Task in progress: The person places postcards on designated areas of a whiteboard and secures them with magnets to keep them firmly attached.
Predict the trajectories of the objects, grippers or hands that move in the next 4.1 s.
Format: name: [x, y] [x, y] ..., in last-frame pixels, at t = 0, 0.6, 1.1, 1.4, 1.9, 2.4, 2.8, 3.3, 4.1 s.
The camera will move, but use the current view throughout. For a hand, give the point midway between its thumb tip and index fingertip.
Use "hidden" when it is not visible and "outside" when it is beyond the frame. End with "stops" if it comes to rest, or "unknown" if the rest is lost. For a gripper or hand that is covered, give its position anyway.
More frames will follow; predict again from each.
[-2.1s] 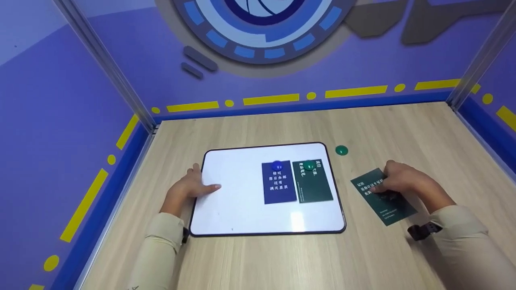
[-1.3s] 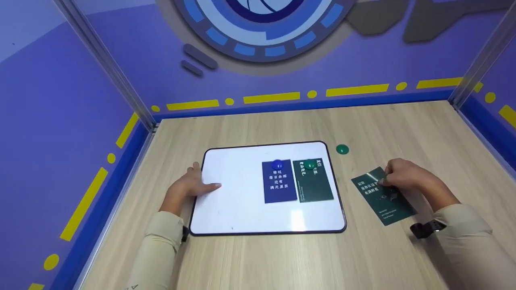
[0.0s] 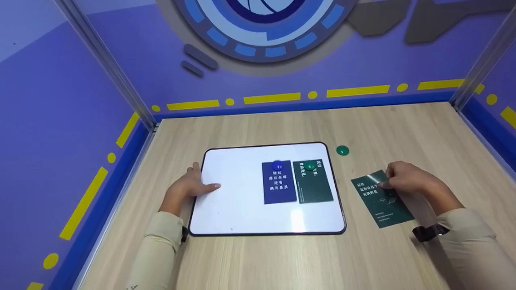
dark green postcard with white text and small drawing: [382, 198] [370, 194] [320, 192] [292, 200] [260, 200] [242, 187] stops
right hand: [384, 186] [375, 181] [327, 176] [293, 184] [259, 186] [254, 175] [251, 175] [252, 179] [252, 174]

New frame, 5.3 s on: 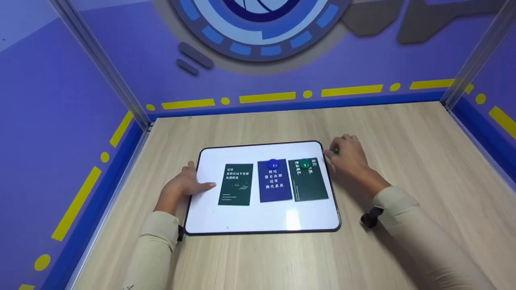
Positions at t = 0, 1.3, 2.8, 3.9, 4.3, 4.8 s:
round green magnet: [335, 150] [337, 149] [337, 150] [313, 147] [273, 161] [245, 169]
right hand: [330, 153] [342, 153] [341, 154] [316, 150] [276, 164] [247, 172]

